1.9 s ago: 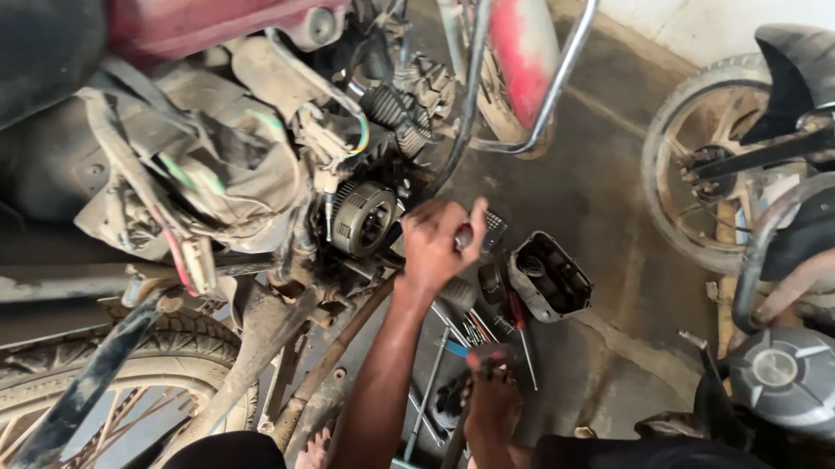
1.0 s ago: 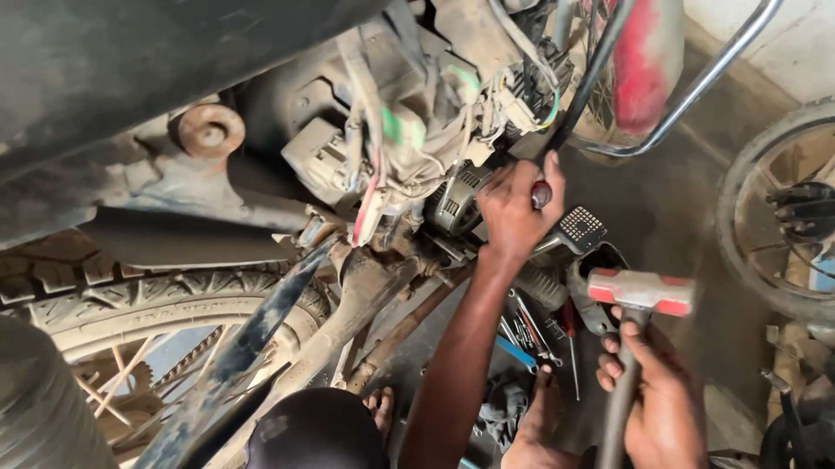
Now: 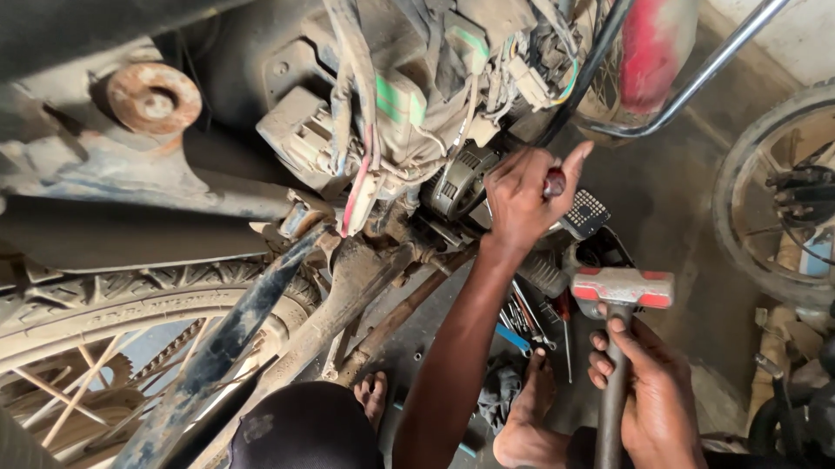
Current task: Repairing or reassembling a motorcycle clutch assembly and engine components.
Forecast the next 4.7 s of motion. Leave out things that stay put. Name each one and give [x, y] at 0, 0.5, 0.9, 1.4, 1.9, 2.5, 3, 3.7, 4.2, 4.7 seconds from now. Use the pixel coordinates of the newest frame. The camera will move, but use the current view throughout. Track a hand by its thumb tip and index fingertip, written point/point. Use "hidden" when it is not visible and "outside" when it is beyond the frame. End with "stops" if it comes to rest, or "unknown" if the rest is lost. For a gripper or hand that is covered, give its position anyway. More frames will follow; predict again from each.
red-handled screwdriver: [553, 184] [544, 181] [544, 180] [547, 183] [547, 191] [544, 198] [565, 204] [549, 188] [549, 197] [549, 206]
small sledgehammer with red-painted head: [621, 294] [598, 298] [593, 298] [586, 298] [586, 296] [668, 228] [684, 209] [670, 206] [593, 219] [645, 227]
left hand: [584, 146]/[549, 179] [569, 140]/[542, 173] [568, 139]/[539, 174] [573, 143]/[542, 179] [569, 146]/[541, 185] [555, 156]/[537, 188] [581, 174]/[556, 202] [561, 150]/[540, 182] [557, 161]/[539, 182] [578, 177]/[562, 189]
right hand: [616, 326]/[599, 313] [594, 329]/[579, 318] [588, 332]/[571, 320] [580, 334]/[565, 320] [585, 335]/[569, 321] [607, 269]/[613, 251] [651, 266]/[645, 272] [668, 247]/[650, 236] [597, 272]/[597, 271] [627, 267]/[622, 261]

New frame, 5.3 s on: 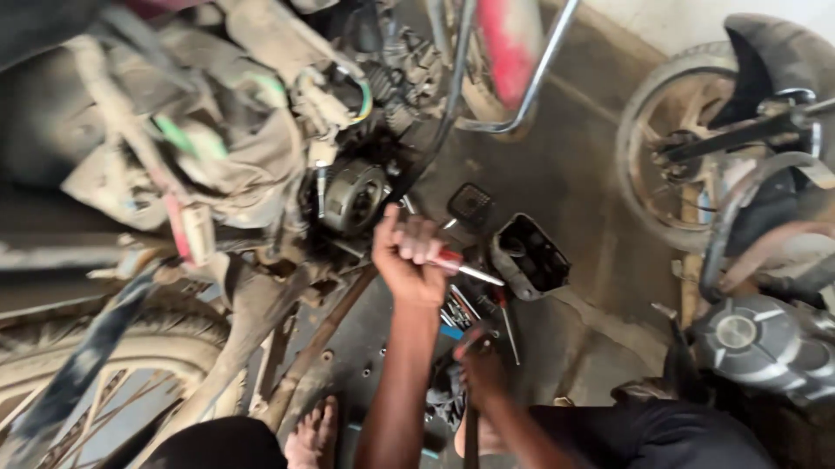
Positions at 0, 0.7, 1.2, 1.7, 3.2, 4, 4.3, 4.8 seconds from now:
red-handled screwdriver: [446, 259] [458, 303] [446, 306] [438, 320] hidden hidden [487, 405] [487, 405]
small sledgehammer with red-painted head: [472, 347] [450, 369] [432, 387] stops
dark grey rag: [446, 391] [446, 391] [446, 391] [446, 391] hidden [422, 272] [446, 288] [490, 315]
left hand: [391, 209]/[396, 240] [380, 261]/[378, 279] [365, 281]/[361, 291] [354, 308]/[349, 308] [494, 328]/[482, 323] [428, 357]/[416, 354] [389, 363]/[381, 358] [364, 317]/[361, 313]
right hand: [472, 341]/[474, 345] [414, 350]/[422, 344] [546, 303]/[521, 300] [525, 333]/[509, 344] [447, 395]/[464, 390] [411, 266]/[413, 262] [370, 223]/[375, 222] [370, 270]/[365, 250]

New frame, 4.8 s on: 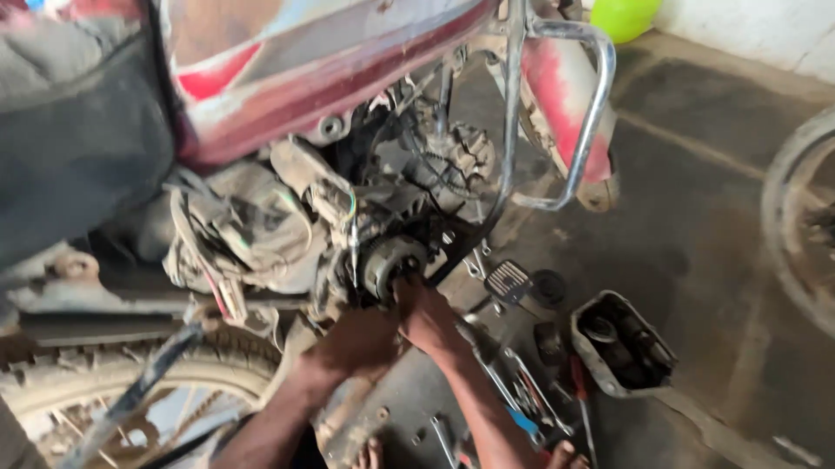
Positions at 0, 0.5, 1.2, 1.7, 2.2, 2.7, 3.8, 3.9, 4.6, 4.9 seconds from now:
dark grey rag: [457, 356] [483, 392] [408, 429] [418, 431] stops
left hand: [384, 342]/[387, 339] [389, 292]/[385, 291] [384, 307]/[382, 304] [388, 306]/[390, 300] [393, 304]/[393, 302] [389, 309]/[389, 306] [393, 301]/[394, 289] [393, 301]/[393, 292] [385, 299]/[381, 308] [374, 282]/[358, 303]
right hand: [404, 304]/[401, 286] [469, 382]/[482, 377] [426, 411]/[427, 405] [424, 329]/[422, 313] [406, 289]/[413, 276] [398, 288]/[408, 273] [402, 294]/[410, 283] [401, 295]/[410, 283] [406, 288]/[417, 266] [405, 284]/[419, 265]

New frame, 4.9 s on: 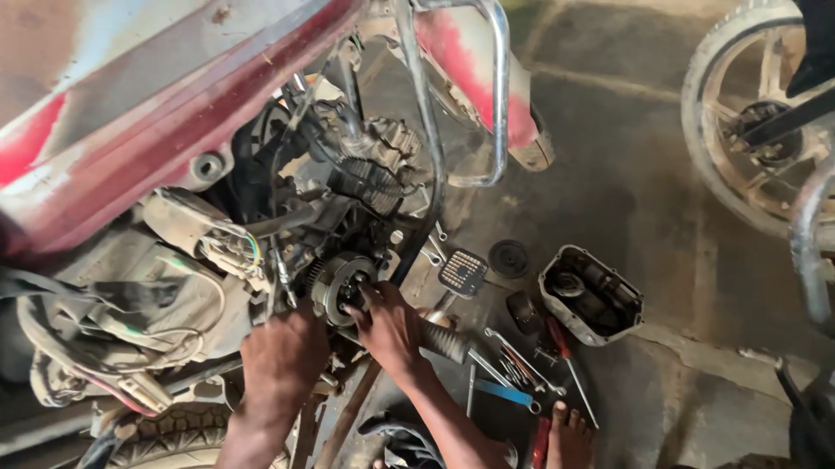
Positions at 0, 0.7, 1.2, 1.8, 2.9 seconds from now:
left hand: [313, 319]/[302, 347] [323, 315]/[307, 327] [327, 306]/[335, 299] [345, 301]/[345, 288] [349, 288]/[345, 278]
right hand: [350, 310]/[362, 284] [363, 300]/[362, 293] [364, 323]/[363, 287] [358, 333]/[365, 286] [351, 319]/[363, 288]

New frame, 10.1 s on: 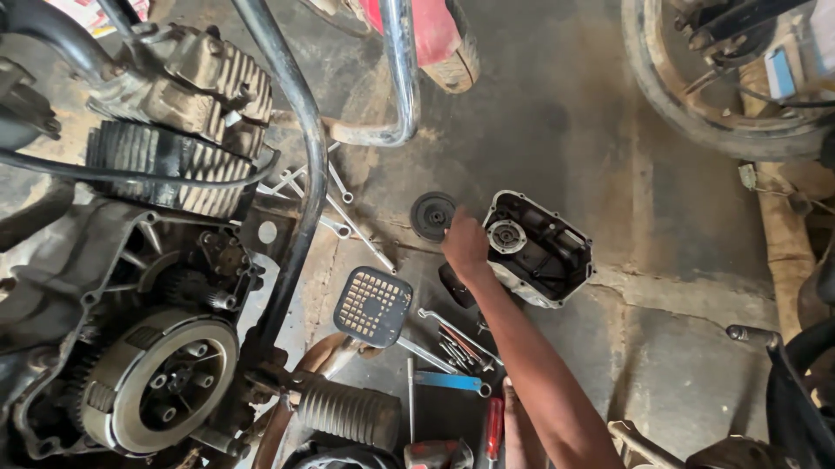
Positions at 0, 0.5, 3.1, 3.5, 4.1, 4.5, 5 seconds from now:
small dark metal gear: [486, 231] [490, 264] [458, 195] [480, 398] [311, 457] [303, 441] [293, 450]
right hand: [446, 229]/[464, 213] [480, 233]/[479, 235] [476, 184]/[464, 178] [492, 422]/[487, 391] outside/[287, 447] [254, 459]/[282, 434] [249, 464]/[268, 449]

